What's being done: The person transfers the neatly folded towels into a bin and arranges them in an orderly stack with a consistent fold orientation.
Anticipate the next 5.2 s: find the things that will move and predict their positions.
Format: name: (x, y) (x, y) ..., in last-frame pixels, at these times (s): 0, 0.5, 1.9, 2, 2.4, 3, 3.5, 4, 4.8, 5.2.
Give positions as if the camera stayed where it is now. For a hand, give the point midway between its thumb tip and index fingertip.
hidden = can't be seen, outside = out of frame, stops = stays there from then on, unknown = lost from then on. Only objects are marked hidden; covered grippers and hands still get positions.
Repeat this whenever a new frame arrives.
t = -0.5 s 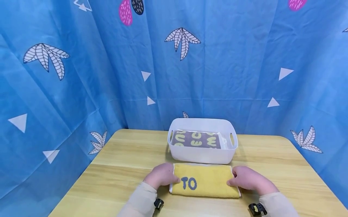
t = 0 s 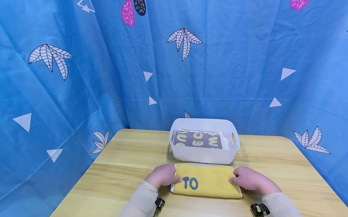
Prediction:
folded yellow towel with TO lettering: (206, 181) (206, 181) (206, 173) (206, 173) (206, 169) (204, 158) (203, 153) (204, 145) (203, 134) (203, 132)
left hand: (175, 181) (175, 180) (174, 172) (174, 171) (173, 167) (172, 157) (173, 150) (174, 144) (173, 132) (174, 129)
right hand: (231, 183) (231, 182) (234, 174) (235, 173) (236, 169) (236, 161) (234, 155) (230, 146) (228, 135) (227, 133)

